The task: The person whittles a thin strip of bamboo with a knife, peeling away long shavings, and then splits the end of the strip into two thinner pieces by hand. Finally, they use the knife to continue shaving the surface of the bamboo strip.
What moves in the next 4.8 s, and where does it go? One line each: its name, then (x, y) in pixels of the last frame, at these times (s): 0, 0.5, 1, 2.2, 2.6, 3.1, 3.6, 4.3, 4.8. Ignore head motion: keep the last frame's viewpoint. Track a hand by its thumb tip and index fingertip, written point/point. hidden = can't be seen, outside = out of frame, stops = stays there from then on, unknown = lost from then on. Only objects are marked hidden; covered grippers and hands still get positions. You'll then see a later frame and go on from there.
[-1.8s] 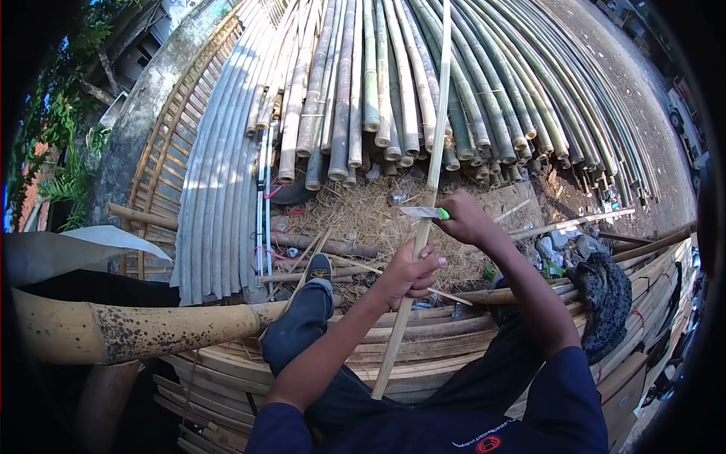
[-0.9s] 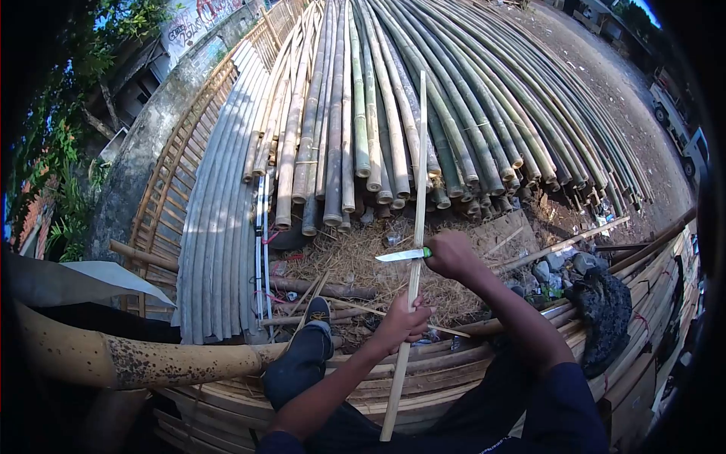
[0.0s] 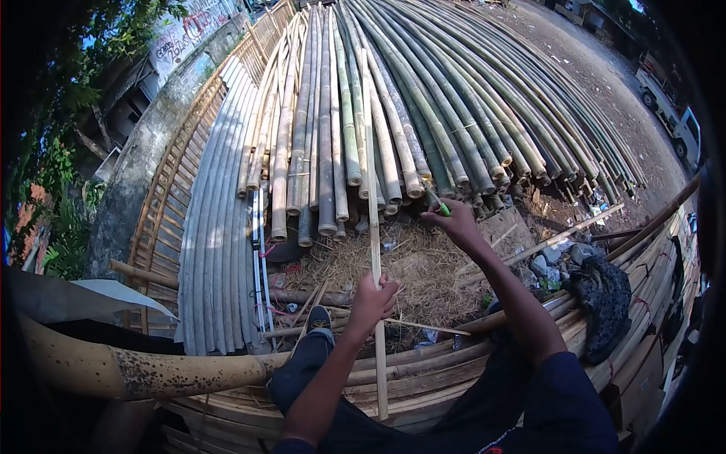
long flat bamboo strip: (374, 241) (399, 247) (401, 253) (399, 254) (404, 257) (401, 248) (398, 252) (400, 260) (391, 266)
knife with green handle: (440, 204) (413, 228) (404, 233) (405, 235) (399, 240) (423, 219) (402, 245) (403, 245) (393, 259)
left hand: (398, 280)/(383, 280) (420, 285)/(405, 285) (422, 288)/(406, 287) (417, 286)/(406, 287) (421, 288)/(408, 289) (416, 285)/(403, 288) (417, 284)/(400, 282) (419, 293)/(405, 291) (411, 292)/(396, 289)
right hand: (426, 213)/(433, 212) (407, 234)/(411, 225) (405, 237)/(410, 229) (399, 242)/(404, 233) (415, 240)/(412, 231) (412, 230)/(413, 224) (404, 252)/(409, 250) (416, 244)/(422, 245) (403, 261)/(412, 263)

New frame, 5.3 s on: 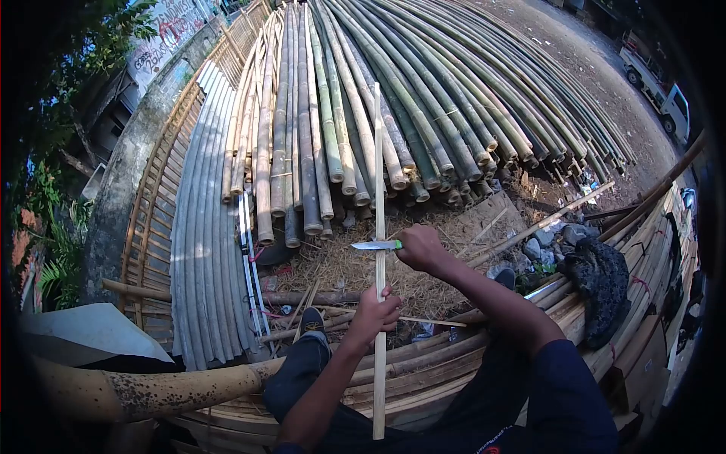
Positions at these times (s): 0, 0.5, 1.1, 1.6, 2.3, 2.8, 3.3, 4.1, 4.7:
long flat bamboo strip: (380, 264) (379, 262) (375, 262) (389, 260) (387, 263) (382, 269) (411, 288) (336, 366) (353, 330)
knife with green handle: (388, 245) (380, 250) (373, 272) (398, 224) (403, 227) (395, 236) (452, 190) (497, 180) (398, 272)
left hand: (403, 295)/(386, 290) (394, 301)/(381, 300) (384, 296)/(375, 296) (403, 293)/(389, 293) (401, 284)/(388, 286) (399, 294)/(385, 298) (419, 325)/(404, 323) (339, 412)/(335, 423) (334, 417)/(346, 436)
right hand: (397, 243)/(405, 243) (393, 250)/(401, 252) (387, 273)/(396, 271) (405, 233)/(411, 233) (418, 226)/(425, 224) (410, 234)/(419, 232) (464, 195)/(468, 197) (498, 172)/(504, 177) (408, 281)/(413, 274)

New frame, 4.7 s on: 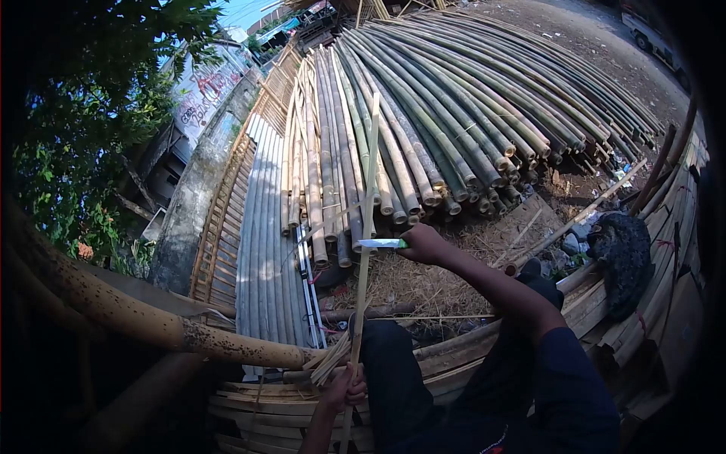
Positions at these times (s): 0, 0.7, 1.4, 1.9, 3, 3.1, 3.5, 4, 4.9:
long flat bamboo strip: (362, 286) (389, 286) (404, 285) (339, 316) (374, 288) (376, 288) (394, 304) (380, 303) (435, 271)
knife with green handle: (392, 243) (397, 228) (422, 202) (498, 207) (371, 309) (373, 308) (404, 248) (382, 290) (457, 207)
left hand: (346, 358)/(355, 379) (374, 397)/(376, 412) (372, 415)/(374, 431) (335, 449)/outside (388, 322)/(382, 332) (387, 321)/(380, 330) (398, 342)/(392, 351) (390, 332)/(383, 339) (379, 419)/(382, 430)
right hand: (400, 249)/(406, 245) (410, 229)/(414, 225) (431, 204)/(438, 201) (495, 211)/(501, 209) (386, 307)/(392, 304) (389, 306)/(394, 303) (416, 254)/(422, 254) (397, 291)/(403, 291) (459, 212)/(461, 217)

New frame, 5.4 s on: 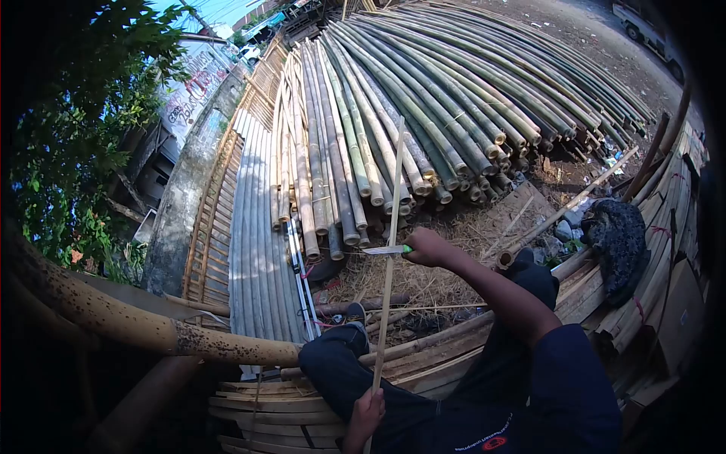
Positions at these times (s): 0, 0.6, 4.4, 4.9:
knife with green handle: (397, 249) (421, 213) hidden hidden
left hand: (380, 386)/(383, 397) (387, 414)/(386, 411) unknown
right hand: (405, 250)/(411, 248) (431, 217)/(436, 218) unknown

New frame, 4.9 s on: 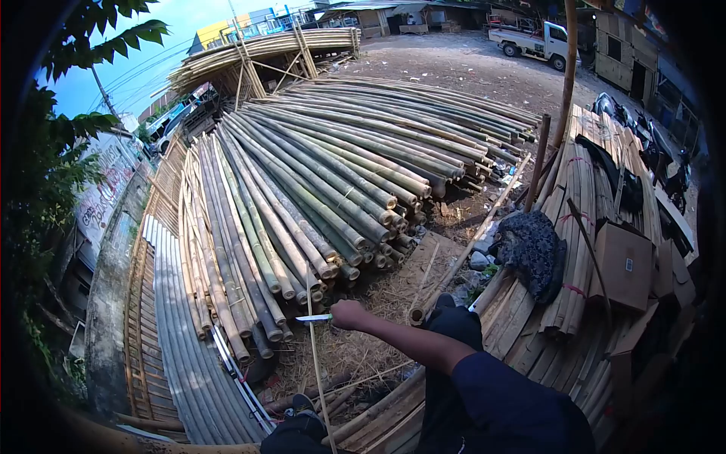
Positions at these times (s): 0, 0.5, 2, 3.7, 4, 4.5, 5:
long flat bamboo strip: hidden (313, 359) (324, 388) (330, 392) (341, 392) (322, 384) (315, 383)
knife with green handle: hidden (356, 277) (324, 289) (318, 306) (332, 281) (317, 312) (310, 329)

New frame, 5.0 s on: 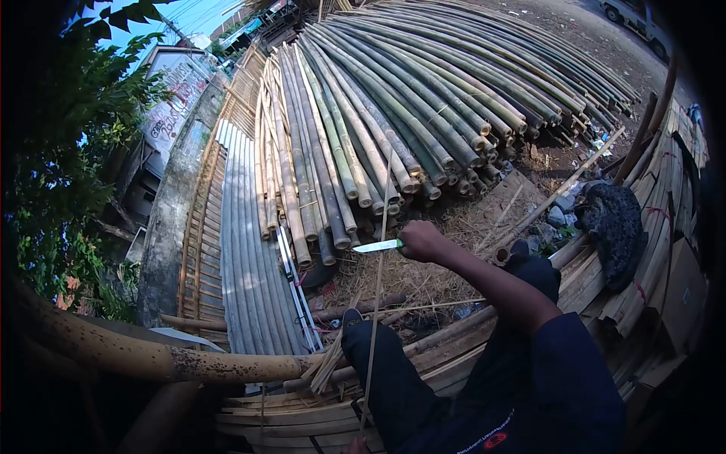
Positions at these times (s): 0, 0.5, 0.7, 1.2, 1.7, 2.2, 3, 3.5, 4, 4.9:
long flat bamboo strip: (377, 304) (371, 301) (383, 308) (370, 296) (375, 306) (372, 307) (387, 327) (357, 270) (360, 241) (360, 259)
knife with green handle: (389, 244) (384, 255) (414, 196) (402, 216) (402, 216) (394, 231) (410, 216) (403, 233) (373, 246) (403, 221)
left hand: (365, 443)/(364, 439) (364, 440)/(363, 437) (364, 441)/(363, 437) (362, 433)/(361, 430) (365, 439)/(362, 436) (367, 434)/(365, 431) (370, 451)/(368, 448) (375, 392)/(384, 403) (375, 285)/(388, 292) (324, 377)/(304, 353)
right hand: (405, 244)/(409, 241) (399, 254)/(404, 251) (423, 205)/(428, 206) (414, 218)/(420, 218) (415, 221)/(420, 220) (407, 235)/(412, 234) (424, 220)/(428, 219) (385, 230)/(394, 245) (356, 271)/(362, 264) (384, 215)/(384, 225)

